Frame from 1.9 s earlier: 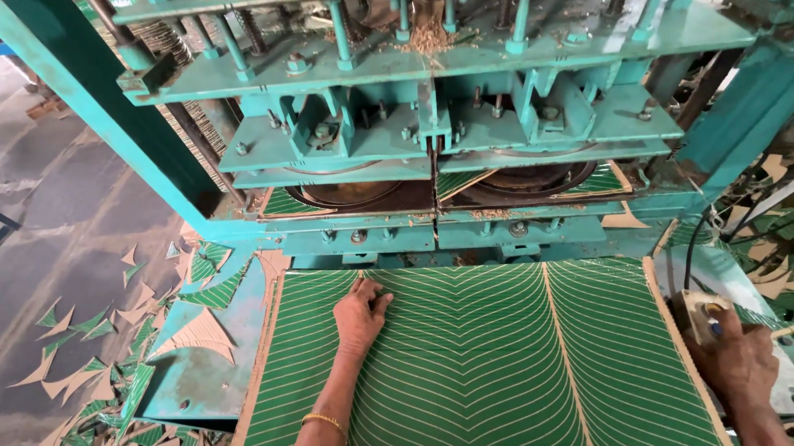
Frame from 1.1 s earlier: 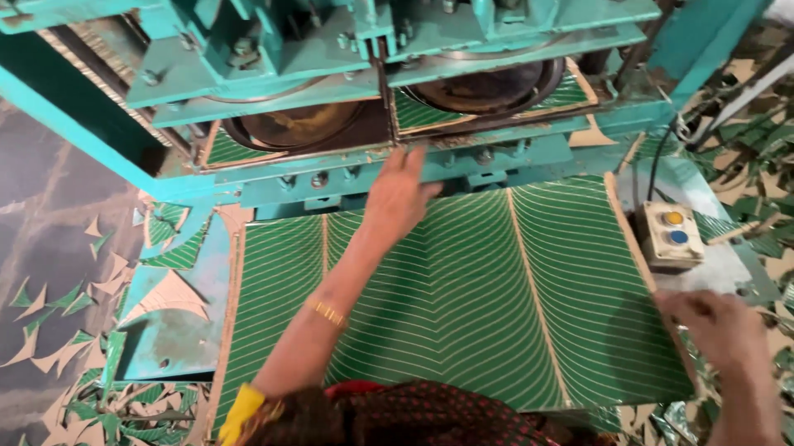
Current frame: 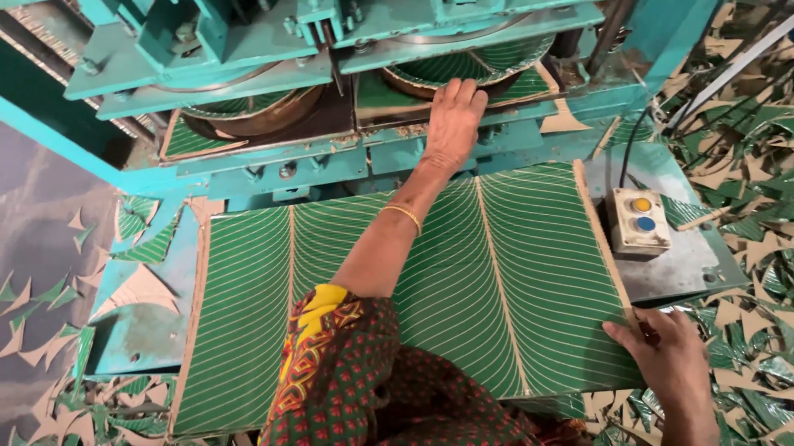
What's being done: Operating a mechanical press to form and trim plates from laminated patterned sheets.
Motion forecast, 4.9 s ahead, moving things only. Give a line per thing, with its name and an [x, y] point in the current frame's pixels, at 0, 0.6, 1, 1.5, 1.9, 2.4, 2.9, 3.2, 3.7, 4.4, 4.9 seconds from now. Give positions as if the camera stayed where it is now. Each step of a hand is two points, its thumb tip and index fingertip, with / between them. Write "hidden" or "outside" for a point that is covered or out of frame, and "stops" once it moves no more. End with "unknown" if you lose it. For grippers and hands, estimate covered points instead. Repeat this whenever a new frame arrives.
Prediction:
green leaf-patterned sheet: [403, 297] [403, 297] [403, 297] [427, 283] [444, 288] [395, 225] [388, 224] [361, 155] [351, 110] [347, 107] [334, 111]
green sheet offcut: [385, 102] [280, 108] [114, 233] stops
green sheet offcut: [189, 141] [189, 141] [147, 129] [72, 321] stops
left hand: [474, 113]/[478, 102] [222, 162]/[221, 151] [240, 171]/[204, 127] [211, 314]/[194, 313] [193, 302]/[178, 304] [164, 316]/[149, 300] [187, 325]/[173, 304] [137, 224]/[151, 219] [166, 153]/[165, 149] [150, 153]/[145, 139] [240, 281]/[219, 248]
right hand: [607, 328]/[629, 312] [628, 319]/[645, 317] [629, 310]/[644, 319] unknown

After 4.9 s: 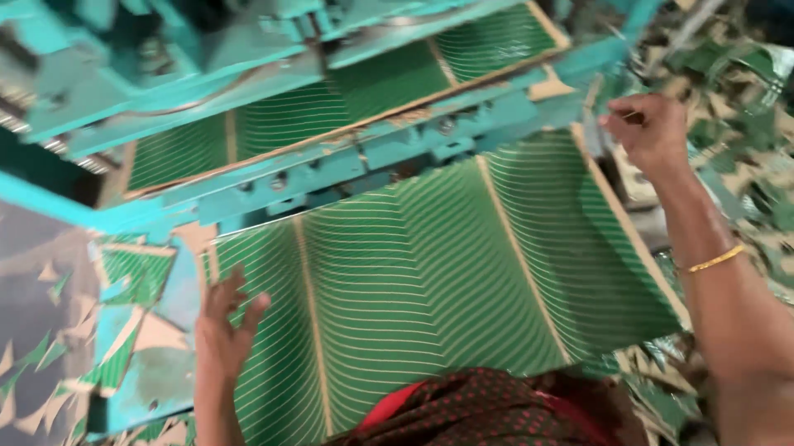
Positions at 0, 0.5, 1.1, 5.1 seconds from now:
left hand: [262, 295]/[235, 265] [294, 337]/[263, 302] [304, 344]/[267, 310] outside
right hand: [607, 116]/[612, 109] [631, 195]/[648, 173] [630, 220]/[656, 199] unknown

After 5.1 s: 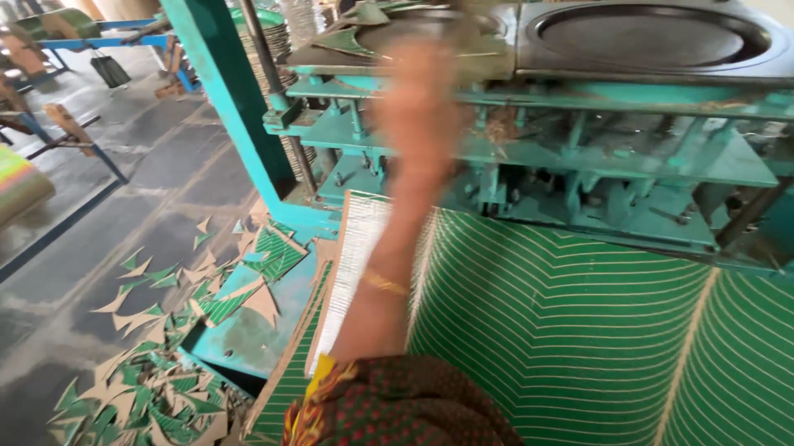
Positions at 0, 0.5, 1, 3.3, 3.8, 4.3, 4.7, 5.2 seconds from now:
green leaf-patterned sheet: hidden hidden hidden [553, 59] [531, 56] [529, 57] [528, 59] [438, 63]
left hand: [442, 89]/[440, 59] [469, 83]/[436, 27] [335, 139]/[332, 126] [289, 49]/[282, 53] [287, 42]/[288, 43] [294, 56]/[296, 55] [293, 38]/[296, 38] [415, 286]/[402, 270]

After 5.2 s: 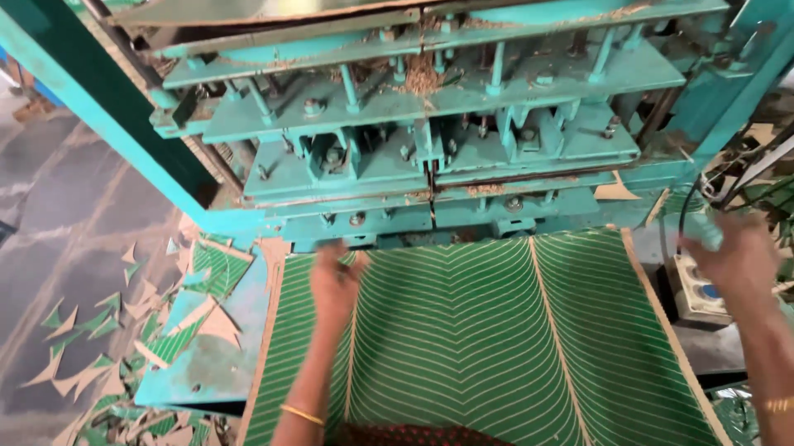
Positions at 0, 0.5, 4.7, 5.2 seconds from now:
green leaf-patterned sheet: [455, 341] [455, 341] [596, 266] [511, 285]
left hand: [362, 259]/[343, 247] [398, 300]/[374, 273] unknown
right hand: [677, 238]/[719, 227] [686, 298]/[711, 280] [679, 354]/[697, 364] [707, 359]/[716, 360]

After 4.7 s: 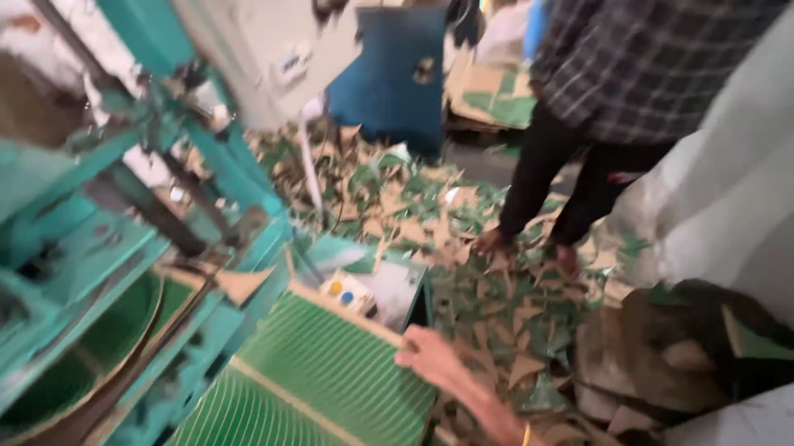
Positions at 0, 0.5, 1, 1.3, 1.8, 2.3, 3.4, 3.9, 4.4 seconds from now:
green leaf-patterned sheet: [273, 403] outside outside outside outside outside outside outside outside
green sheet offcut: [177, 295] [177, 295] [177, 295] [225, 237] hidden hidden hidden hidden hidden
right hand: [401, 353]/[414, 345] [410, 340]/[414, 334] [295, 338]/[255, 316] [262, 269]/[226, 274] [405, 314]/[394, 314] [316, 255]/[307, 247] [249, 256]/[251, 251] [309, 272]/[312, 262] [368, 311]/[365, 284]

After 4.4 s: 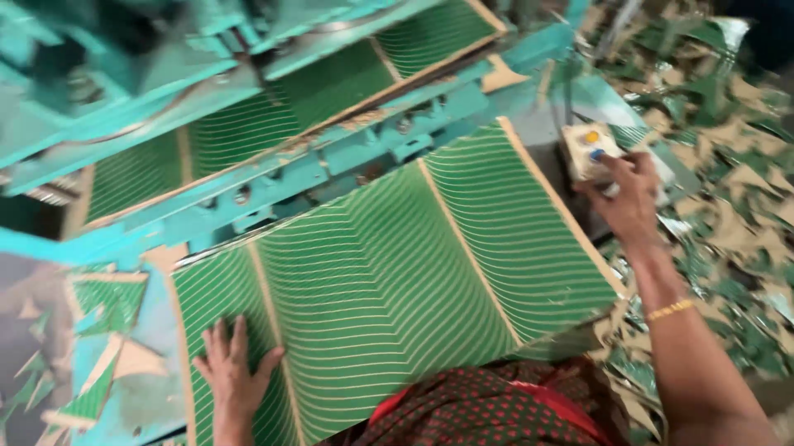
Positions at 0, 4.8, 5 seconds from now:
green leaf-patterned sheet: [378, 285] outside outside
left hand: [280, 351]/[238, 317] outside outside

